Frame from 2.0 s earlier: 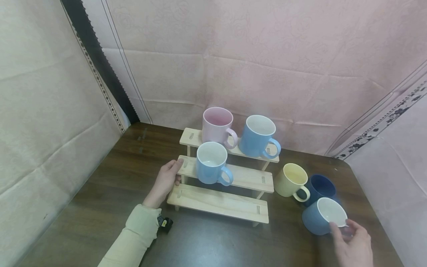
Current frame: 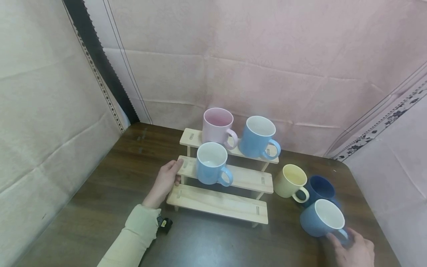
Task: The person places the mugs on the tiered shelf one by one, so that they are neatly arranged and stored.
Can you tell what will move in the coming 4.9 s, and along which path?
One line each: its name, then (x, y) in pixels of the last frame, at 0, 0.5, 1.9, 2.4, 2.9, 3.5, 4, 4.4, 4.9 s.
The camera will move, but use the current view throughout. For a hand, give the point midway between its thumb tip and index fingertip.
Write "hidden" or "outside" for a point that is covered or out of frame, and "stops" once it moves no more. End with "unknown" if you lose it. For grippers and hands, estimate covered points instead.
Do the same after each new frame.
light blue mug: (323, 218) (321, 219) hidden (318, 219) (318, 219) (317, 220) (316, 222) (317, 217) (315, 207)

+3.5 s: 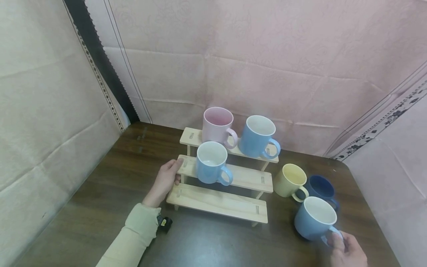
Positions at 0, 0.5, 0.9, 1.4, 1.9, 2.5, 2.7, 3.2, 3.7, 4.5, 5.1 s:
light blue mug: (316, 219) (316, 221) (316, 216) (314, 207) (300, 195) (276, 182) (269, 180) (262, 176) (258, 173) (254, 171) (254, 171)
right hand: (335, 233) (337, 235) (338, 233) (334, 224) (319, 212) (294, 196) (287, 193) (280, 188) (274, 185) (269, 184) (272, 181)

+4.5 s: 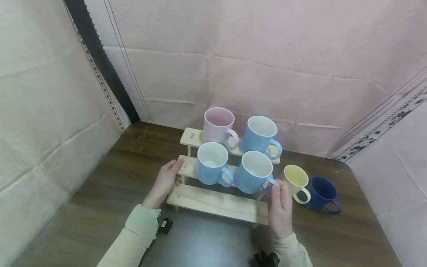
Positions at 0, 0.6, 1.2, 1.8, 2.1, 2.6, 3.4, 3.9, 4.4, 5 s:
right hand: (271, 185) (273, 183) (296, 189) (312, 195) (309, 194) (307, 193) (302, 196) (298, 198) (297, 197) (295, 198)

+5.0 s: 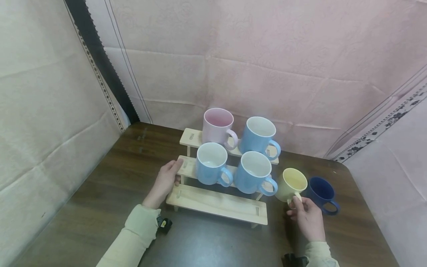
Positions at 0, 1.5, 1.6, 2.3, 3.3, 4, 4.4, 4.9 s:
yellow mug: (292, 185) (293, 189) (294, 190) (300, 198) (298, 218) (268, 219) (246, 213) (226, 206)
right hand: (293, 198) (295, 205) (296, 207) (305, 220) (309, 248) (282, 249) (261, 242) (241, 230)

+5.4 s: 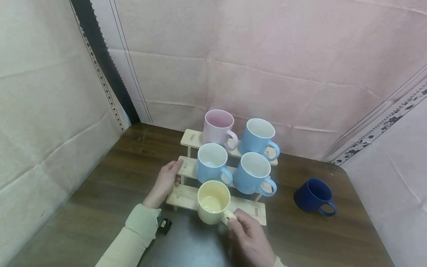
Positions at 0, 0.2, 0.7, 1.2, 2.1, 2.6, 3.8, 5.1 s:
yellow mug: (213, 202) (210, 200) (206, 199) stops
right hand: (227, 224) (223, 222) (218, 221) (217, 218) (256, 218) (326, 208) (332, 207) (327, 211)

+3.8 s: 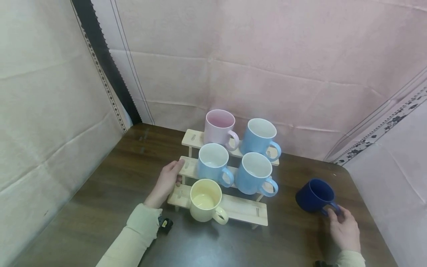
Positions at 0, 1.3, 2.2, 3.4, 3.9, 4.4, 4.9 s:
dark blue mug: (316, 196) (313, 198) (308, 207) (297, 221) (275, 220) (258, 214) (253, 210)
right hand: (334, 207) (330, 212) (327, 222) (318, 236) (297, 231) (280, 224) (272, 219)

